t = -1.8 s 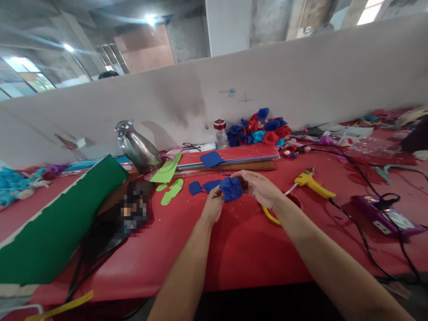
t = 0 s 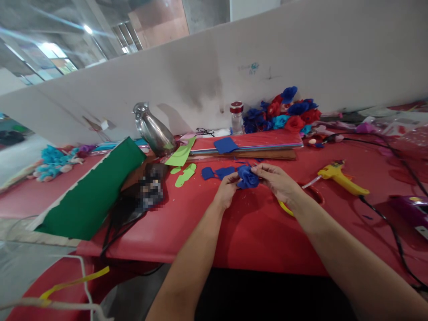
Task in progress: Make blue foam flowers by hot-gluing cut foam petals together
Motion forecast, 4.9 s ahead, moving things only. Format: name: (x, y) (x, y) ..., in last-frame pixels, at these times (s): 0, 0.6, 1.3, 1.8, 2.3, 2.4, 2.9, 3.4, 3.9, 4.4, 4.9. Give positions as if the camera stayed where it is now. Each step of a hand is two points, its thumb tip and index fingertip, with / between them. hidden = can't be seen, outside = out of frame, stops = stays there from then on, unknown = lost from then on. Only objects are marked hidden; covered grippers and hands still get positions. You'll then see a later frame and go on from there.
blue foam flower: (247, 177) (248, 178) (249, 177) (240, 166) (248, 167) (248, 168) (250, 169) (243, 174) (244, 175) (227, 165) (218, 162)
left hand: (249, 179)/(248, 179) (248, 181)/(244, 184) (248, 181)/(245, 182) (242, 172)/(238, 171) (249, 176)/(247, 176) (250, 177)/(247, 176) (253, 182)/(247, 182) (246, 177)/(242, 181) (245, 177)/(242, 180) (235, 171)/(232, 169) (227, 167)/(225, 167)
right hand: (251, 169)/(255, 175) (256, 162)/(252, 169) (262, 160)/(259, 164) (254, 164)/(253, 170) (253, 167)/(256, 170) (254, 167)/(256, 170) (254, 166)/(256, 169) (252, 171)/(252, 164) (250, 173)/(250, 165) (253, 170)/(251, 168) (251, 188)/(246, 189)

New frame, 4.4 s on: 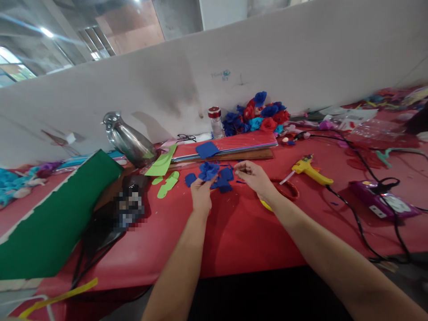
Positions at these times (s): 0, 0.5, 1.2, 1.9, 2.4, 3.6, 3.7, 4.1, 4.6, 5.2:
blue foam flower: (209, 171) (200, 169) (201, 167) (202, 168) (206, 170) (202, 175) stops
stack of blue foam petals: (218, 183) (218, 183) (218, 183) (210, 182) (221, 172) (214, 174) (214, 173) (216, 174) (218, 170) (221, 176)
left hand: (216, 176)/(214, 175) (208, 173)/(207, 173) (208, 172)/(206, 175) (208, 172)/(205, 178) (213, 174)/(209, 180) (223, 175)/(219, 177) (222, 175)/(218, 178) (221, 175)/(212, 182) (215, 172)/(211, 178) (217, 175)/(215, 177)
right hand: (233, 174)/(232, 171) (235, 191)/(231, 192) (238, 177)/(235, 179) (216, 175)/(214, 177) (229, 172)/(230, 165) (224, 172)/(225, 171) (224, 174)/(225, 171) (226, 176)/(224, 171) (228, 174)/(225, 170) (235, 183)/(231, 183)

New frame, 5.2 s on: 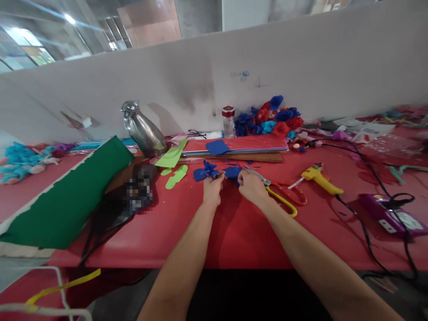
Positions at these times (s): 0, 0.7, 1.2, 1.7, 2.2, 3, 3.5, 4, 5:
left hand: (227, 172)/(224, 174) (237, 177)/(231, 178) (236, 175)/(228, 178) (233, 173)/(226, 175) (232, 173)/(224, 176) (230, 175)/(226, 174) (231, 173)/(228, 173) (229, 170)/(223, 173) (233, 172)/(224, 176)
right hand: (243, 182)/(238, 181) (238, 181)/(233, 178) (237, 179)/(235, 177) (233, 177)/(232, 175) (236, 167)/(235, 172) (234, 173)/(233, 174) (234, 175)/(231, 173) (235, 174)/(232, 174) (228, 181)/(232, 184)

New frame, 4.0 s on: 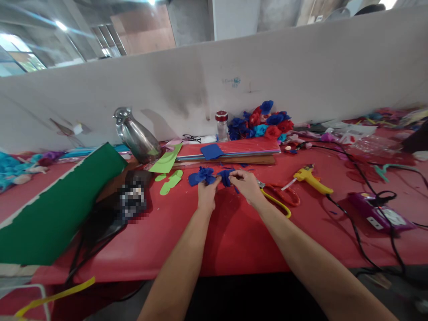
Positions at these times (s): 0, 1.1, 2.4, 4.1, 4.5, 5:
blue foam flower: (206, 176) (207, 175) (216, 176) (228, 183) stops
yellow hot glue gun: (311, 179) (311, 179) (311, 179) (309, 175) (314, 182) (279, 213)
blue foam petal: hidden hidden (229, 190) (240, 210) stops
stack of blue foam petals: (225, 177) (227, 177) (209, 180) stops
left hand: (223, 174)/(218, 177) (228, 176)/(219, 180) (234, 182)/(227, 182) (238, 203)/(236, 201) (236, 200)/(232, 200) (236, 200)/(233, 200)
right hand: (229, 178)/(227, 178) (223, 185)/(228, 188) (232, 190)/(235, 195) (309, 183)/(310, 180) (306, 194)/(311, 195) (273, 224)/(279, 231)

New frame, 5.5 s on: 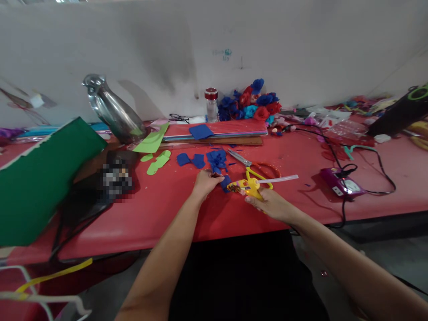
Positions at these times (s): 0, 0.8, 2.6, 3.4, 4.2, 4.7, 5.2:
blue foam flower: (217, 160) (217, 160) (227, 150) (222, 150) (217, 150) (212, 144) (217, 146)
yellow hot glue gun: (249, 188) (254, 187) (280, 153) stops
blue foam petal: (226, 184) (227, 184) (230, 165) (237, 151) (240, 139) (238, 140) (237, 141)
left hand: (224, 178)/(221, 178) (225, 180)/(222, 178) (228, 162)/(227, 155) unknown
right hand: (243, 197)/(244, 198) (248, 196)/(244, 196) (229, 162)/(222, 158) (234, 147)/(236, 152) (242, 134)/(244, 146) (241, 135)/(243, 145) (238, 135)/(241, 144)

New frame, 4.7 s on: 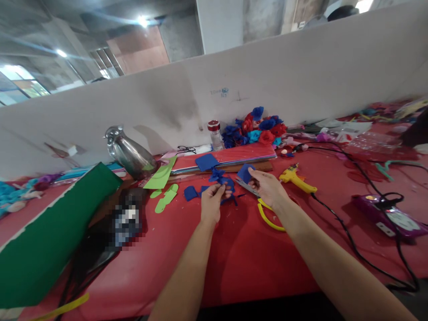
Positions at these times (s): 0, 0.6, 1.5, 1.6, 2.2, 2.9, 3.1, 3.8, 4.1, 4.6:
blue foam petal: (245, 174) (243, 175) (240, 176) (238, 178) (238, 177) (235, 178) (235, 179) hidden hidden hidden
right hand: (247, 168)/(251, 177) (244, 169)/(248, 176) (242, 170)/(244, 185) (240, 172)/(241, 186) (237, 173)/(234, 185) (235, 175)/(234, 188) (234, 175)/(233, 188) (232, 189)/(226, 191) (230, 189)/(222, 190) (230, 187)/(229, 193)

